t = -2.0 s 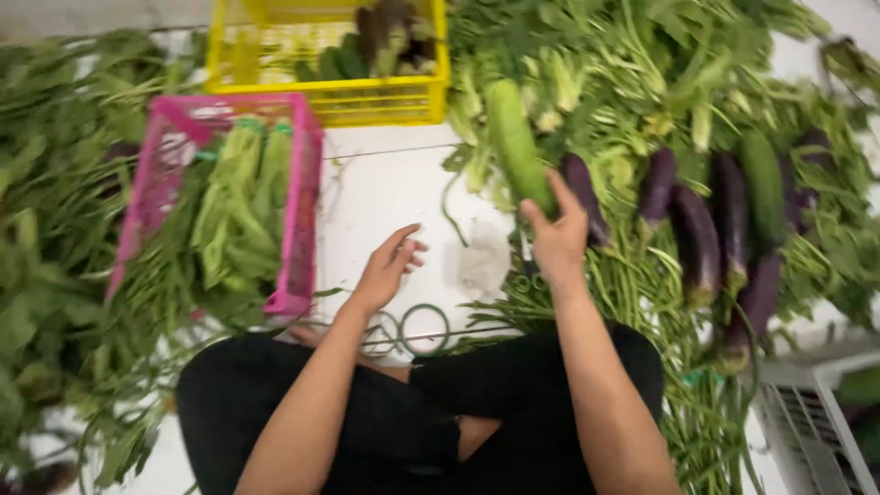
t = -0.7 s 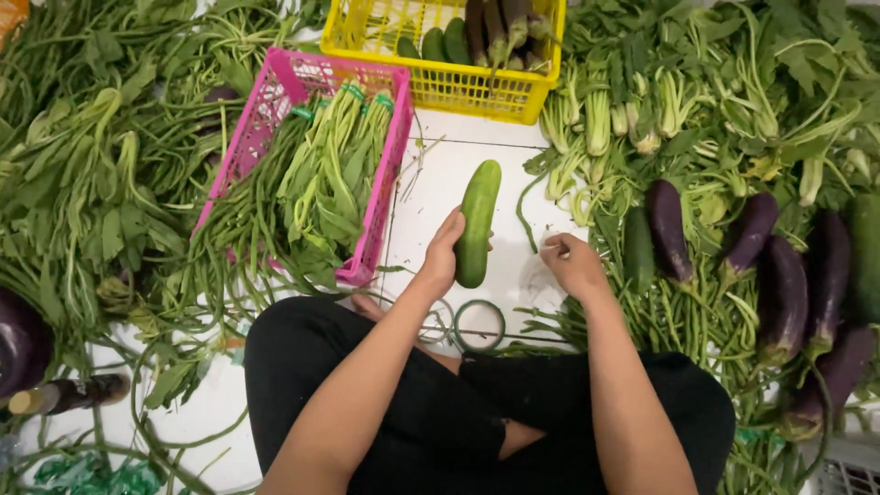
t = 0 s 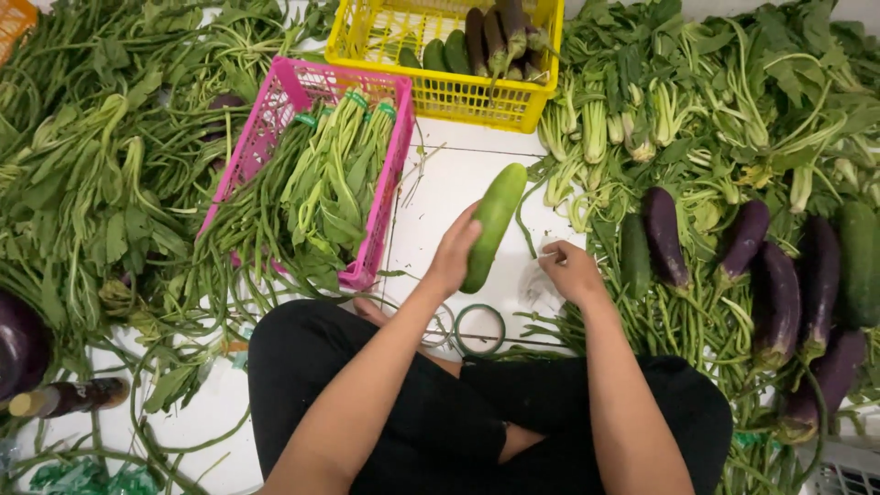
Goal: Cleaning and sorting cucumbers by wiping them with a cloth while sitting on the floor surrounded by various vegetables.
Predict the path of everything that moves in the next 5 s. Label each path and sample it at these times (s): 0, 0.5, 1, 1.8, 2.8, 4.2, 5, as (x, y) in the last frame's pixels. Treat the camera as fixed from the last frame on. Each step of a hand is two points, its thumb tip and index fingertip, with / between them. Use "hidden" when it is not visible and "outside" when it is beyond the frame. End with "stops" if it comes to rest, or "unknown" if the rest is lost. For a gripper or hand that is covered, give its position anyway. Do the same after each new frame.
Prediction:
light green curved cucumber: (492, 227) (507, 223) (493, 228) (495, 223) (478, 224) (488, 230) (474, 245)
left hand: (480, 221)/(484, 203) (501, 242)/(520, 217) (486, 237)/(516, 222) (496, 238)/(515, 212) (460, 216)/(497, 216) (464, 221)/(483, 215) (480, 260)/(481, 230)

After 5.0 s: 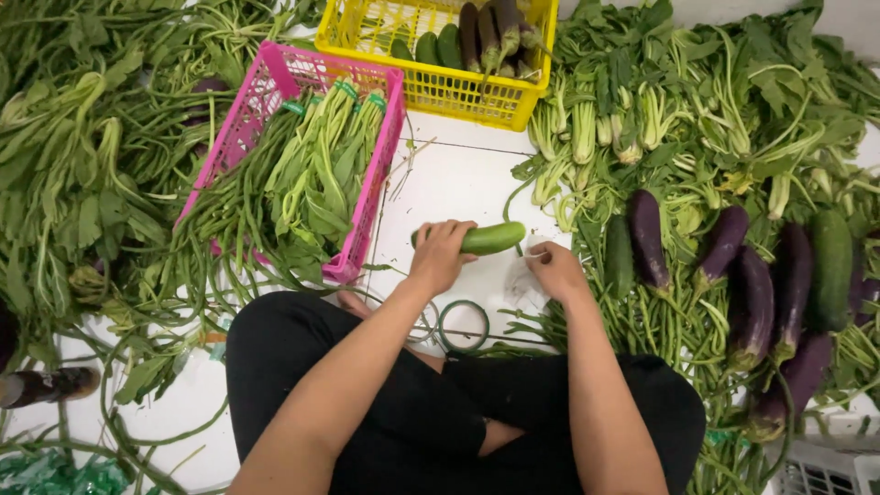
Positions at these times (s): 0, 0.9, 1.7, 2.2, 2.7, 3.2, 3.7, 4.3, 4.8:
light green curved cucumber: (469, 241) (452, 180) (466, 192) stops
large dark green cucumber: (830, 269) (830, 269) (830, 269) (830, 269) (857, 264) outside outside (753, 234) (495, 250)
left hand: (474, 256)/(476, 226) (456, 197)/(462, 167) (477, 273)/(487, 262) (477, 295)/(489, 289) (488, 305)/(494, 304) (489, 312)/(492, 309) (491, 310)/(503, 306) (502, 290)/(515, 292) (491, 230)/(487, 205)
right hand: (528, 265)/(531, 256) (533, 250)/(533, 243) (537, 251)/(534, 239) (597, 257)/(600, 243) (832, 270)/outside (878, 282)/outside (875, 281)/outside (763, 242)/(763, 252) (498, 250)/(508, 242)

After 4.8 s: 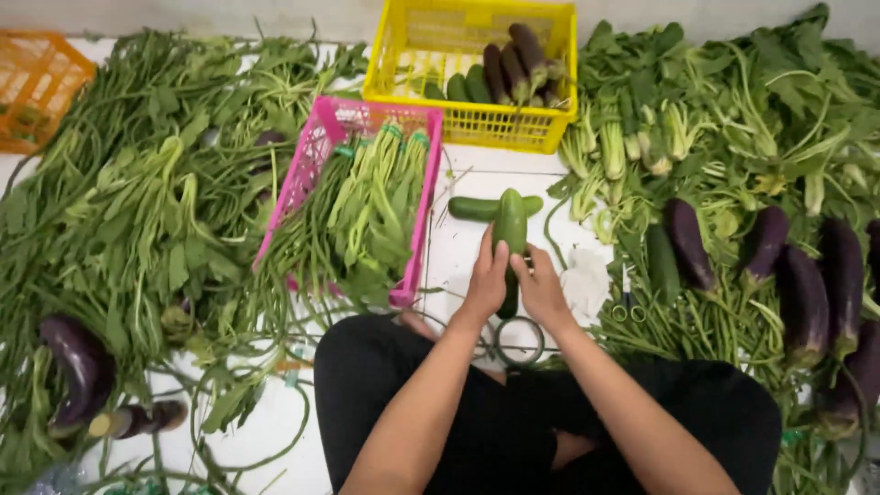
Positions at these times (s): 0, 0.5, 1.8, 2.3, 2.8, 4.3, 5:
large dark green cucumber: (510, 253) (479, 238) (496, 239) (479, 228) (457, 235) (459, 226) (459, 226)
small dark green cucumber: (663, 263) (663, 263) (663, 263) (663, 263) (663, 263) (663, 263) (633, 241)
left hand: (505, 233)/(497, 213) (460, 216)/(500, 208) (514, 249)/(525, 213) (490, 247)/(507, 217) (470, 247)/(479, 221) (477, 307)/(486, 290) (484, 291)/(492, 285)
right hand: (513, 253)/(520, 245) (578, 256)/(577, 255) (551, 258)/(553, 249) (556, 255)/(557, 246) (557, 254)/(558, 243) (654, 243)/(663, 233) (629, 255)/(656, 244)

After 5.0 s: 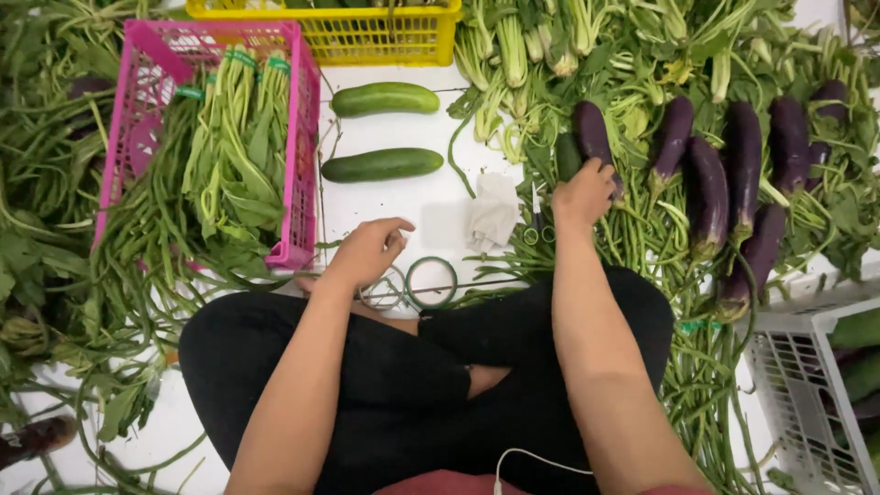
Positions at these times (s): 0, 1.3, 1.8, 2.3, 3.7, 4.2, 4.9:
small dark green cucumber: (569, 168) (382, 195) (355, 195) (413, 211) (404, 182) (408, 186) (374, 124)
left hand: (400, 242)/(411, 233) (364, 187)/(382, 170) (328, 188)/(380, 173) (412, 218)/(416, 192) (416, 196)/(401, 171) (413, 201)/(394, 172) (373, 139)/(367, 111)
right hand: (566, 184)/(593, 169) (427, 224)/(426, 193) (487, 212)/(485, 191) (485, 214)/(485, 195) (492, 211)/(491, 193) (493, 210)/(490, 192) (499, 204)/(496, 185)

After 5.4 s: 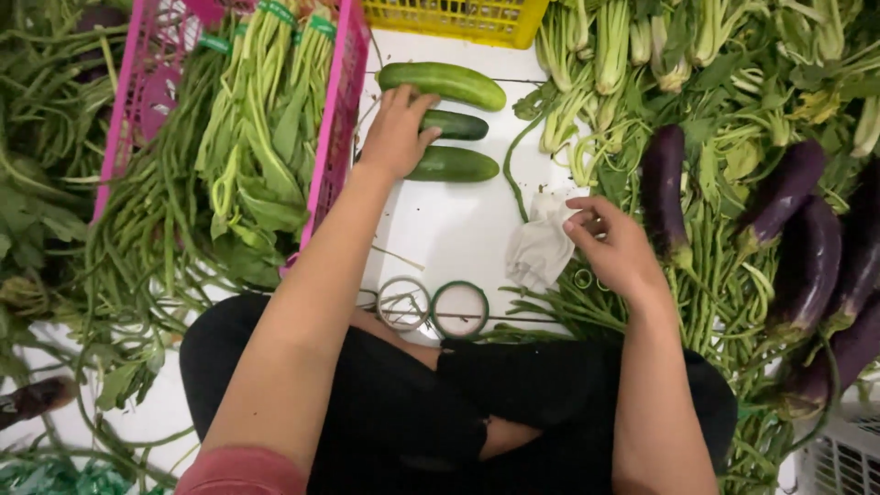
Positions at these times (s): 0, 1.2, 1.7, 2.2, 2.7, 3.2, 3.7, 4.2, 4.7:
small dark green cucumber: (440, 125) (449, 145) stops
white wiping cloth: (542, 243) (542, 243) (542, 243) (567, 231) (575, 219) (575, 224) (614, 200) (618, 200) (632, 202)
left hand: (433, 132)/(435, 96) (499, 322)/(501, 306) (449, 232)/(458, 218) (467, 238)/(476, 225) (463, 237)/(474, 225) (465, 239)/(474, 226) (459, 223)/(468, 206) (431, 190)/(438, 146) (449, 194)/(442, 155)
right hand: (571, 230)/(569, 210) (587, 226)/(597, 219) (586, 230)/(586, 236) (561, 214)/(576, 210) (590, 207)/(588, 189) (571, 212)/(585, 193) (647, 189)/(637, 165) (667, 189)/(645, 169) (659, 191)/(643, 174)

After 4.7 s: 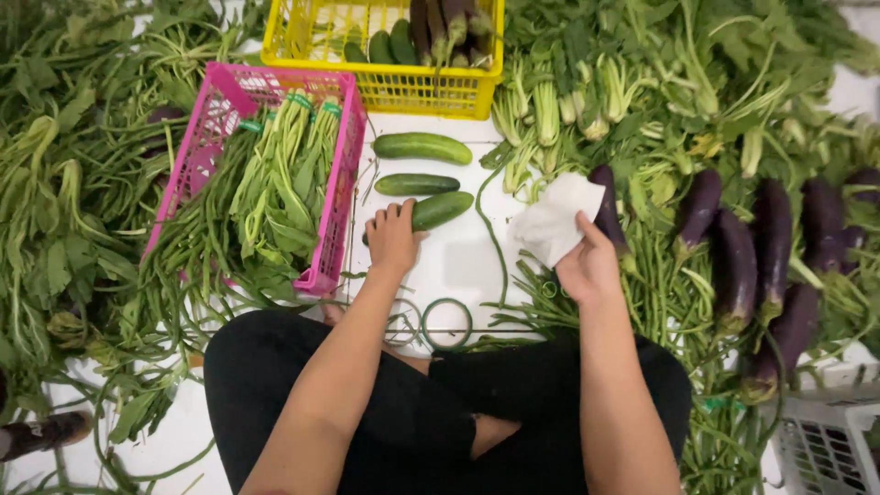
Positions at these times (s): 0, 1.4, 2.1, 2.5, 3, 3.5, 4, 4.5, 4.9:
large dark green cucumber: (419, 216) (456, 265) (446, 265) (451, 261) (451, 275) (478, 284) (460, 267) (459, 274) (463, 297)
white wiping cloth: (555, 219) (550, 244) (455, 255) (456, 255) (460, 265) (497, 221) (457, 283) (464, 273) (485, 228)
left hand: (421, 232)/(413, 202) (438, 256)/(465, 266) (432, 252)/(448, 247) (441, 255)/(454, 243) (443, 266)/(455, 260) (466, 279)/(477, 271) (450, 268)/(466, 266) (443, 267)/(466, 265) (466, 274)/(464, 262)
right hand: (579, 212)/(568, 202) (570, 245)/(569, 225) (449, 293)/(449, 249) (447, 290)/(447, 248) (451, 300)/(459, 250) (488, 248)/(501, 212) (461, 328)/(443, 287) (458, 316)/(465, 264) (477, 262)/(482, 218)

